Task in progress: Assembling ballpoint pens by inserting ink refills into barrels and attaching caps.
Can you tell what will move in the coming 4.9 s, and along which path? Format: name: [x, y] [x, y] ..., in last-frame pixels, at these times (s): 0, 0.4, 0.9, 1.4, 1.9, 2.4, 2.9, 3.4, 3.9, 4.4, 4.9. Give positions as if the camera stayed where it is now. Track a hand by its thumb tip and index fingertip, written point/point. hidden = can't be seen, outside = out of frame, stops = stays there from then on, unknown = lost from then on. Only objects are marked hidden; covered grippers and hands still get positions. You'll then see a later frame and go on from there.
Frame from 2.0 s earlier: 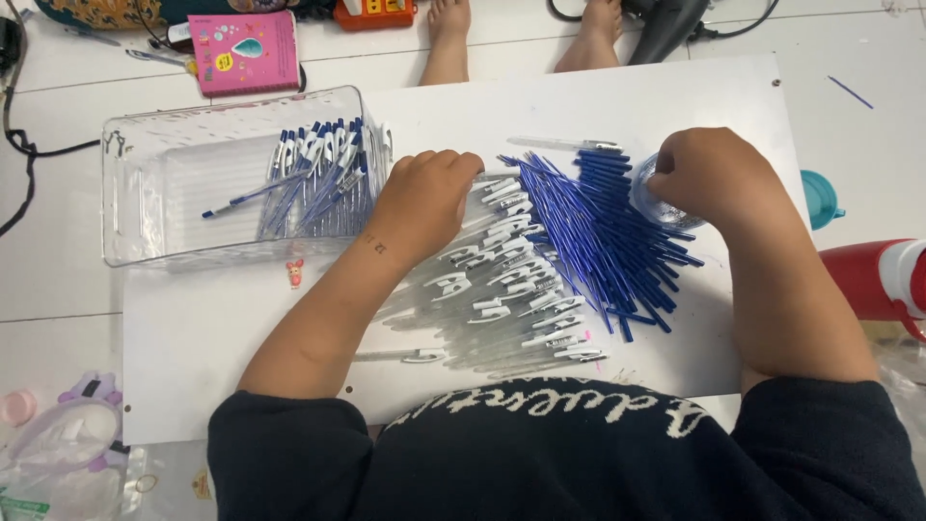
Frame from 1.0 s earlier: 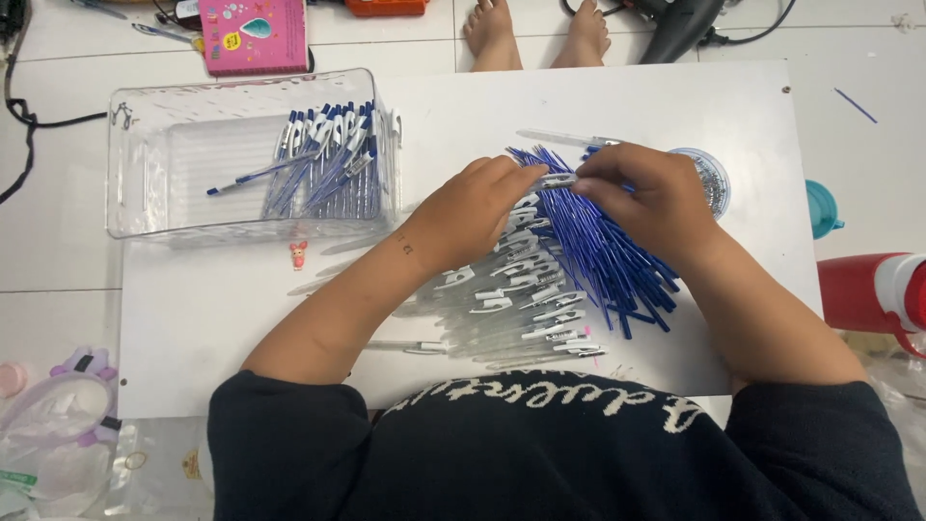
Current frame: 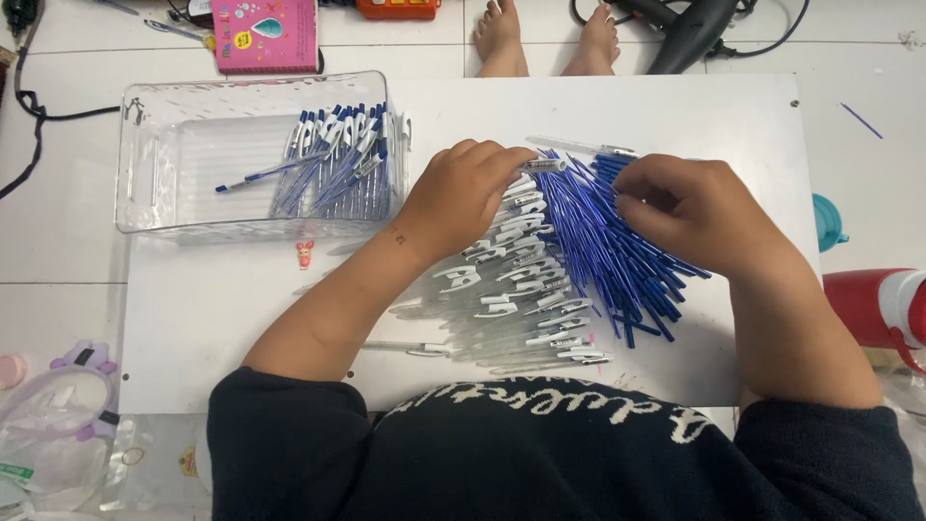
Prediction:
clear pen barrel with white clip: [515, 169] [521, 181] [516, 172] [515, 175] [528, 187] [532, 182] [354, 95] hidden hidden hidden hidden
clear pen barrel with white clip: [404, 347] [404, 347] [404, 347] [404, 347] [404, 347] [404, 347] [404, 347] [404, 347] [442, 284] [533, 188] [564, 197]
thin blue ink refill: [608, 191] [584, 193] hidden hidden hidden hidden hidden hidden hidden hidden hidden
dark blue pen cap: hidden hidden hidden [602, 170] [582, 194] [587, 183] [387, 41] hidden hidden hidden hidden
left hand: [503, 179]/[531, 159] [502, 191]/[532, 179] [514, 181]/[523, 168] [515, 182]/[522, 168] [522, 193]/[535, 179] [526, 192]/[538, 173] [365, 110]/[352, 93] [403, 319]/[401, 289] [423, 300]/[434, 287] [512, 205]/[524, 185] [522, 208]/[557, 191]
right hand: [622, 206]/[616, 197] [606, 205]/[601, 195] [633, 184]/[634, 178] [617, 185]/[606, 169] [585, 200]/[578, 191] [596, 189]/[600, 168] [649, 138]/[661, 112] [642, 165]/[640, 164] [688, 193]/[680, 184] [718, 152]/[717, 141] [618, 176]/[611, 170]

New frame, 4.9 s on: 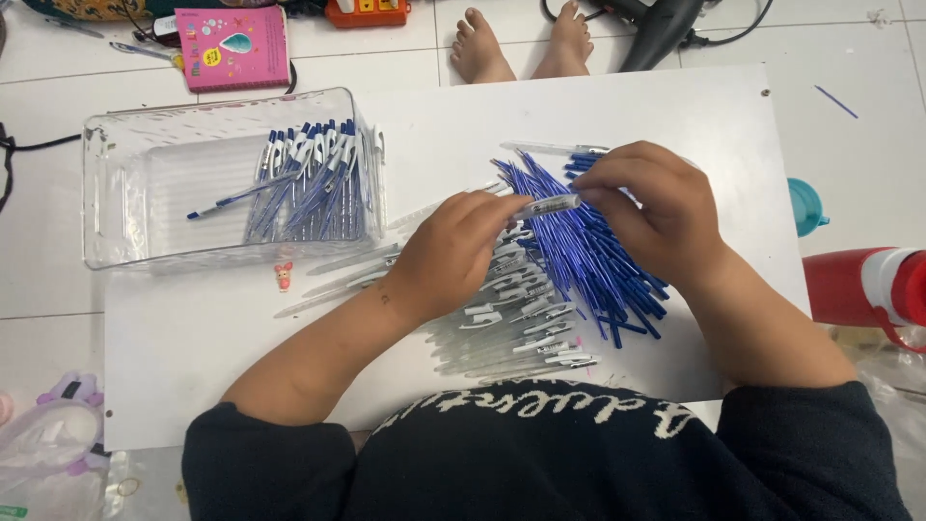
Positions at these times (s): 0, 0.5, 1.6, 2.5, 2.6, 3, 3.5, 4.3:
clear pen barrel with white clip: [527, 211] [516, 202] [485, 178] [499, 184] [502, 188] [500, 186] [504, 187] [497, 176]
thin blue ink refill: hidden hidden hidden [561, 177] [558, 182] [563, 199] [560, 189] hidden
left hand: [493, 219]/[527, 200] [483, 216]/[521, 193] [468, 191]/[495, 164] [481, 192]/[505, 172] [482, 194]/[508, 176] [481, 190]/[509, 175] [476, 195]/[508, 178] [484, 185]/[504, 163]
right hand: [587, 181]/[578, 176] [586, 185]/[578, 182] [561, 209]/[570, 198] [577, 196]/[578, 211] [573, 203]/[574, 220] [573, 206]/[558, 221] [582, 197]/[570, 185] [610, 166]/[601, 153]

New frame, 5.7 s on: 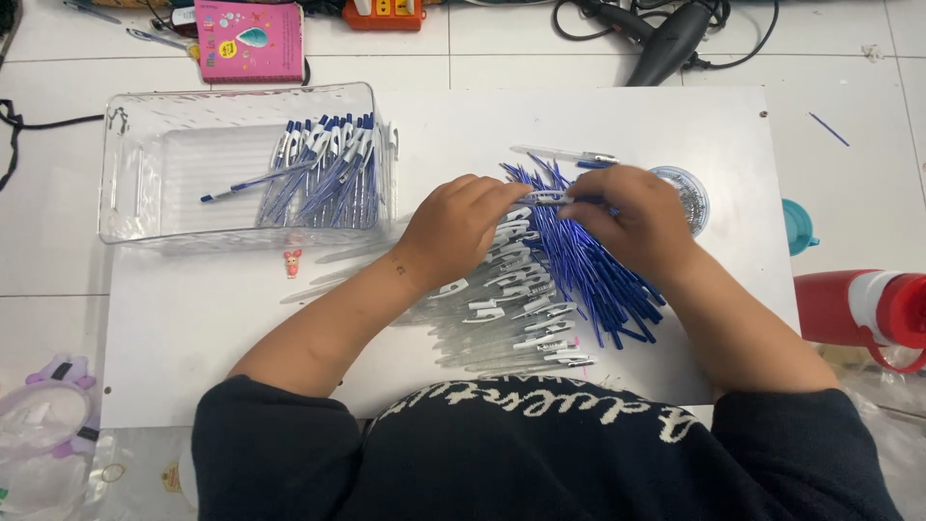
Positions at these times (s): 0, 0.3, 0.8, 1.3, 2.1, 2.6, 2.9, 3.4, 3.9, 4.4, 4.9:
clear pen barrel with white clip: [521, 198] [522, 188] [395, 121] hidden hidden hidden hidden hidden hidden hidden hidden
clear pen barrel with white clip: hidden hidden hidden hidden hidden [492, 212] [497, 215] [507, 218] [522, 238] [494, 213] [488, 203]
thin blue ink refill: hidden hidden hidden hidden hidden hidden hidden hidden hidden [556, 227] [575, 207]
dark blue pen cap: [573, 198] [579, 186] [438, 101] hidden hidden hidden hidden hidden hidden hidden hidden
left hand: [499, 202]/[527, 188] [496, 195]/[521, 176] [362, 151]/[387, 115] [439, 149]/[422, 140] [470, 162]/[455, 143] [499, 215]/[510, 205] [502, 218]/[520, 209] [523, 212]/[538, 200] [535, 234]/[554, 221] [522, 208]/[539, 187] [512, 199]/[528, 176]
right hand: [568, 205]/[570, 188] [601, 182]/[589, 168] [637, 148]/[631, 142] [659, 121]/[663, 127] [644, 206]/[645, 201] [657, 203]/[644, 191] [660, 196]/[646, 183] [615, 194]/[603, 183] [570, 232]/[565, 219] [563, 237]/[569, 237] [602, 219]/[587, 209]

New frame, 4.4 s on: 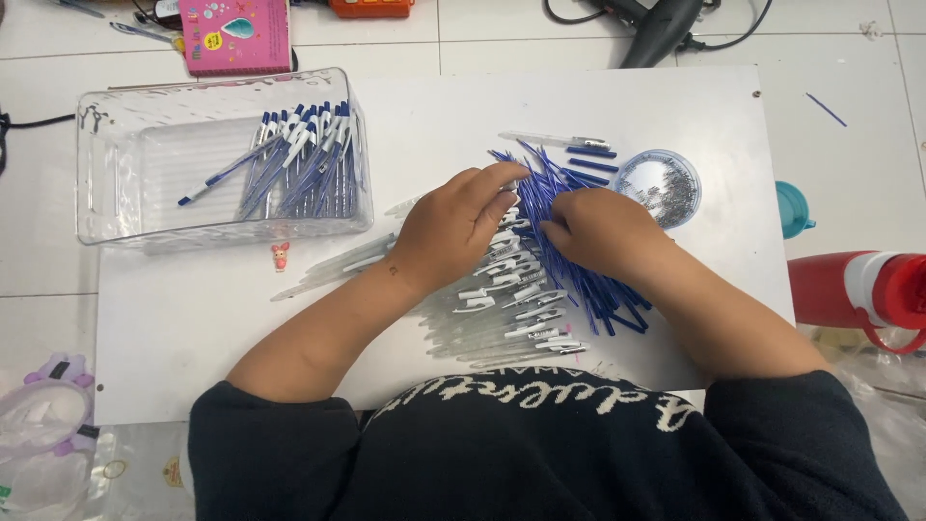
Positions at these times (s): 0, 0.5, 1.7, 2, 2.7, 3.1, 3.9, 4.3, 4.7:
clear pen barrel with white clip: [480, 200] [474, 190] [469, 176] [474, 180] [492, 203] [490, 194] hidden hidden hidden
thin blue ink refill: [547, 214] [564, 192] hidden hidden hidden hidden hidden hidden hidden
dark blue pen cap: [592, 165] [592, 165] [592, 165] [587, 159] [542, 190] hidden hidden hidden hidden
left hand: [508, 195]/[525, 173] [497, 185]/[515, 162] [492, 177]/[503, 152] [495, 182]/[511, 158] [506, 204]/[525, 181] [495, 196]/[513, 180] [417, 220]/[440, 205] [436, 209]/[431, 197] [444, 185]/[444, 188]
right hand: [553, 224]/[560, 224] [591, 204]/[576, 195] [604, 164]/[600, 158] [599, 171]/[592, 163] [557, 190]/[552, 189] [557, 189]/[545, 157] [667, 163]/[671, 170] [655, 187]/[656, 194] [642, 173]/[646, 163]

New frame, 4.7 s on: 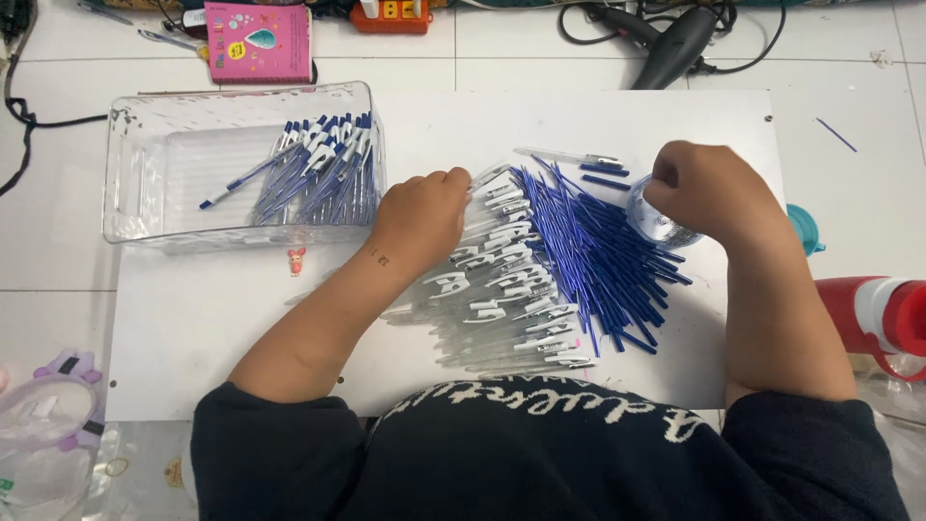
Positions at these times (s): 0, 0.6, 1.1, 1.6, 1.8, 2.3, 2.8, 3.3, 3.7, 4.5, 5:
clear pen barrel with white clip: [469, 188] [517, 206] [519, 208] [507, 188] [496, 179] [503, 186] [499, 181] [511, 200] [502, 186] [509, 192] [522, 212]
thin blue ink refill: hidden hidden hidden hidden hidden [571, 215] [615, 182] [583, 193] hidden hidden hidden
dark blue pen cap: [605, 182] [605, 182] [605, 182] [605, 182] [605, 182] [605, 182] [605, 182] [605, 182] [600, 181] [567, 189] [575, 210]
left hand: [459, 200]/[459, 202] [492, 211]/[519, 194] [496, 217]/[517, 203] [492, 200]/[508, 185] [486, 191]/[497, 179] [492, 195]/[503, 184] [473, 204]/[504, 176] [482, 214]/[514, 193] [488, 199]/[501, 187] [491, 203]/[507, 189] [511, 214]/[521, 203]
right hand: [654, 194]/[658, 185] [590, 199]/[579, 194] [584, 209]/[574, 201] [569, 210]/[576, 200] [575, 238]/[576, 232] [579, 229]/[580, 227] [654, 185]/[642, 182] [617, 192]/[610, 187] [618, 187]/[612, 174] [583, 190]/[579, 184] [566, 211]/[555, 180]

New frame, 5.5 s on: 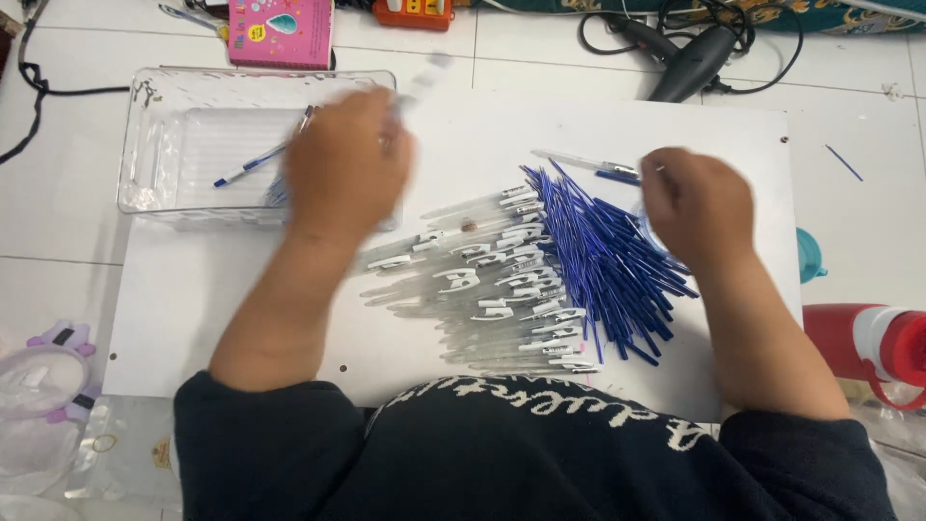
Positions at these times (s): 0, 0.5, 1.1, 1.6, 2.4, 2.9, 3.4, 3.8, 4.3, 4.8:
clear pen barrel with white clip: hidden hidden [484, 187] [536, 198] [525, 179] [524, 181] [523, 184] [535, 211] [528, 191] [527, 191]
left hand: [387, 133]/[389, 116] [438, 153]/[433, 165] [460, 212]/[468, 195] [508, 203]/[524, 194] [503, 190]/[510, 181] [502, 191]/[508, 182] [498, 193]/[514, 184] [504, 204]/[528, 202] [501, 195]/[520, 189] [497, 195]/[517, 186]
right hand: [651, 169]/[648, 172] [687, 188]/[698, 198] [674, 225]/[673, 215] [614, 211]/[605, 197] [577, 245]/[572, 235] [579, 233]/[576, 231] [605, 225]/[598, 222] [618, 235]/[607, 243] [608, 221]/[610, 216] [610, 228]/[609, 225]

